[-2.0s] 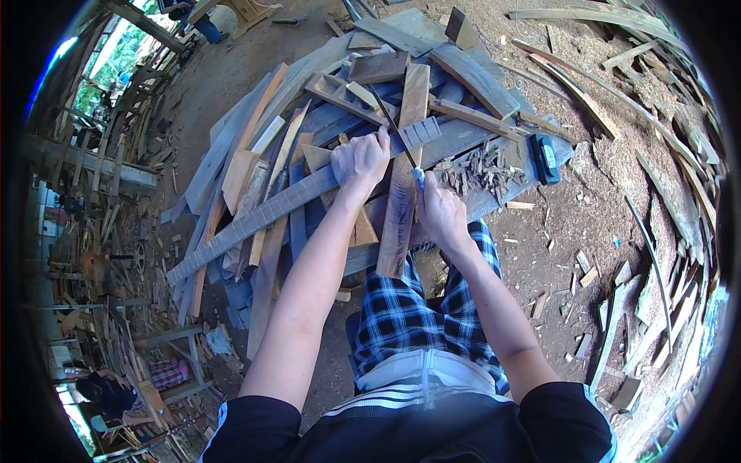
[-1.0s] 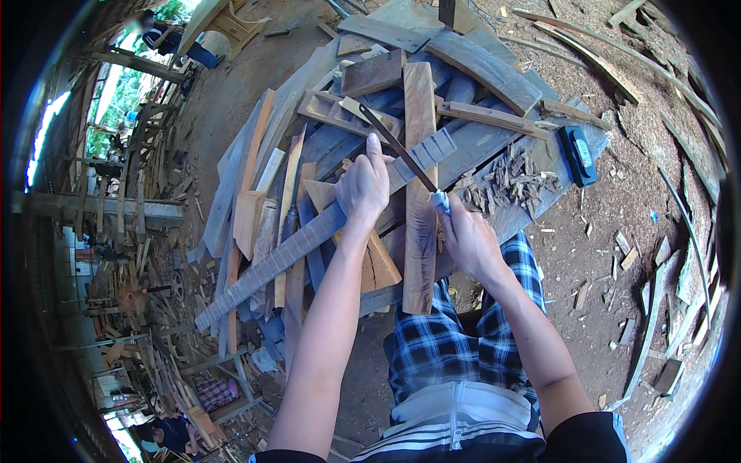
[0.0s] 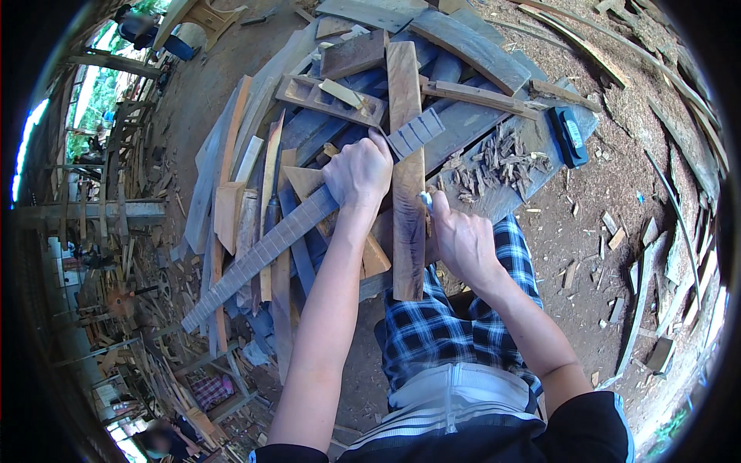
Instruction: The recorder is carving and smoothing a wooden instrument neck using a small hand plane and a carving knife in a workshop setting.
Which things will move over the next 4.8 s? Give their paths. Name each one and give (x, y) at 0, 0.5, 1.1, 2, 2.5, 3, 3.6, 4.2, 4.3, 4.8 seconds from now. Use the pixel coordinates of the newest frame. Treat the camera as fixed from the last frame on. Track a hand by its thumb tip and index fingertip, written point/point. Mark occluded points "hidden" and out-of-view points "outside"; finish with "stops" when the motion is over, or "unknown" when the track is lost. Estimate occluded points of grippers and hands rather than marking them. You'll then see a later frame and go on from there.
hacksaw blade with cloth-wrapped handle: (408, 176) (399, 158) (401, 161) (388, 133) (386, 134) (392, 151) (394, 139) (395, 153) (404, 168) (399, 152)
right hand: (441, 218)/(446, 208) (433, 202)/(437, 191) (433, 206)/(439, 195) (428, 188)/(433, 180) (429, 190)/(432, 178) (430, 202)/(436, 193) (430, 194)/(436, 183) (430, 200)/(436, 189) (437, 210)/(444, 200) (434, 201)/(439, 189)

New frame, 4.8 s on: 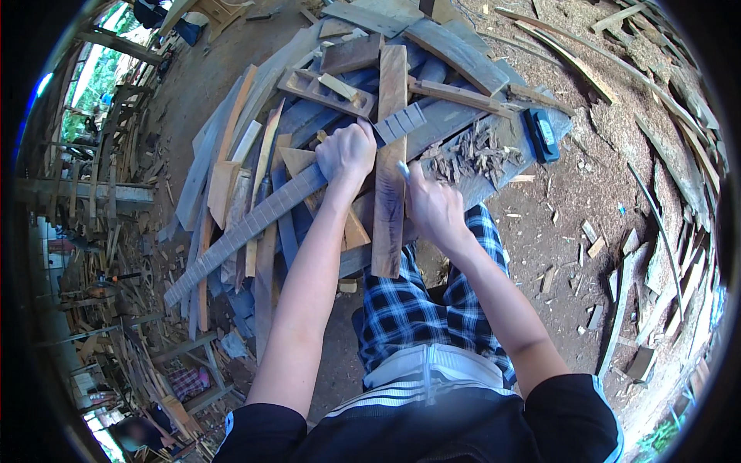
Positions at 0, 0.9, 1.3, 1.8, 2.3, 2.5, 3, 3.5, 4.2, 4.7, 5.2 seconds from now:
hacksaw blade with cloth-wrapped handle: (384, 142) (383, 134) (382, 136) (378, 123) (378, 121) (389, 149) (386, 142) (383, 125) (386, 146) (391, 146) (382, 128)
right hand: (414, 188)/(419, 177) (412, 179)/(417, 169) (413, 182)/(417, 175) (412, 174)/(414, 168) (409, 170)/(412, 164) (419, 196)/(423, 190) (416, 185)/(420, 176) (410, 170)/(414, 161) (413, 188)/(419, 181) (415, 190)/(423, 184) (409, 178)/(417, 169)

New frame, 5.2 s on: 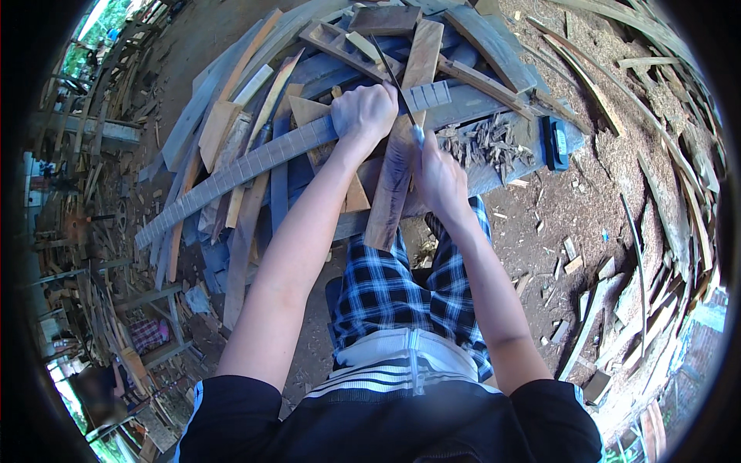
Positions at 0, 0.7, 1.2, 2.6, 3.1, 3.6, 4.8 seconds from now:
hacksaw blade with cloth-wrapped handle: (403, 98) (405, 115) (404, 98) (396, 94) (398, 104) (403, 114) (405, 92)
right hand: (419, 154)/(428, 147) (424, 165)/(431, 159) (421, 151)/(427, 144) (418, 149)/(424, 142) (418, 155)/(426, 149) (421, 165)/(430, 157) (425, 132)/(427, 131)

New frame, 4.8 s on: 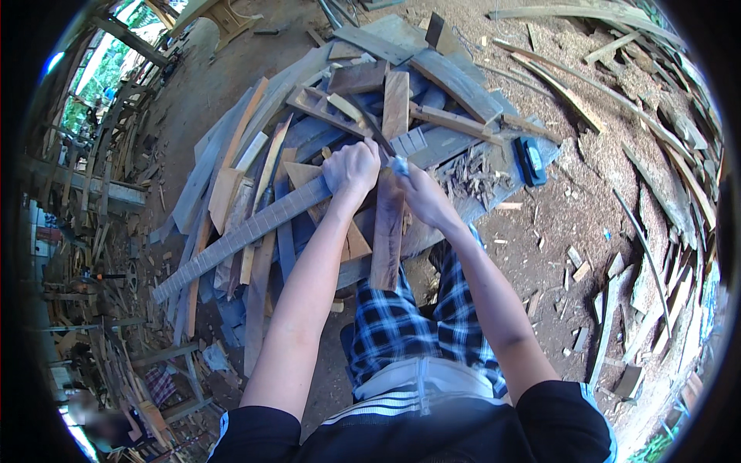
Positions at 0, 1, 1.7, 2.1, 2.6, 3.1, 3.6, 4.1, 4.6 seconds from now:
long slotted wooden fretboard: (289, 205) (306, 200) (289, 209) (296, 206) (294, 206) (295, 207) stops
hacksaw blade with cloth-wrapped handle: (384, 142) (453, 125) (445, 121) (450, 124) (412, 132) (389, 148) (388, 153) (384, 167) (383, 163)
left hand: (369, 136)/(360, 160) (372, 138)/(369, 162) (387, 133)/(375, 156) (382, 129)/(370, 156) (375, 127)/(369, 139) (356, 122)/(361, 128) (363, 135)/(352, 160) stops
right hand: (407, 176)/(410, 174) (444, 175)/(444, 178) (442, 168)/(442, 170) (444, 169)/(443, 173) (424, 178)/(431, 178) (416, 195)/(423, 189) (413, 196)/(419, 191) (412, 211)/(416, 204) (412, 204)/(416, 199)

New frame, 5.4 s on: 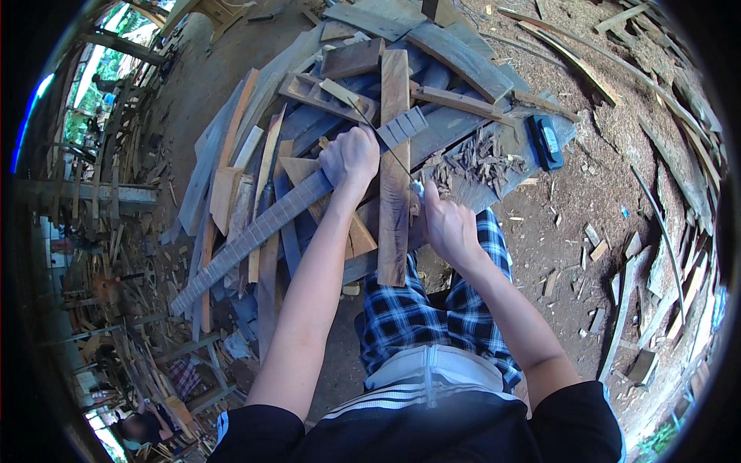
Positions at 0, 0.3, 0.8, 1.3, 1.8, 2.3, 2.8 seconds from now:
hacksaw blade with cloth-wrapped handle: (395, 155) (384, 141) (397, 153) (424, 114) (408, 139) (401, 136) (397, 130)
left hand: (364, 125)/(360, 147) (365, 124)/(360, 148) (368, 123)/(363, 147) (378, 116)/(371, 142) (387, 120)/(377, 136) stops
right hand: (430, 202)/(432, 196) (420, 192)/(426, 183) (427, 201)/(433, 191) (437, 163)/(443, 159) (429, 191)/(440, 183) (428, 184)/(435, 180) (428, 176)/(433, 173)

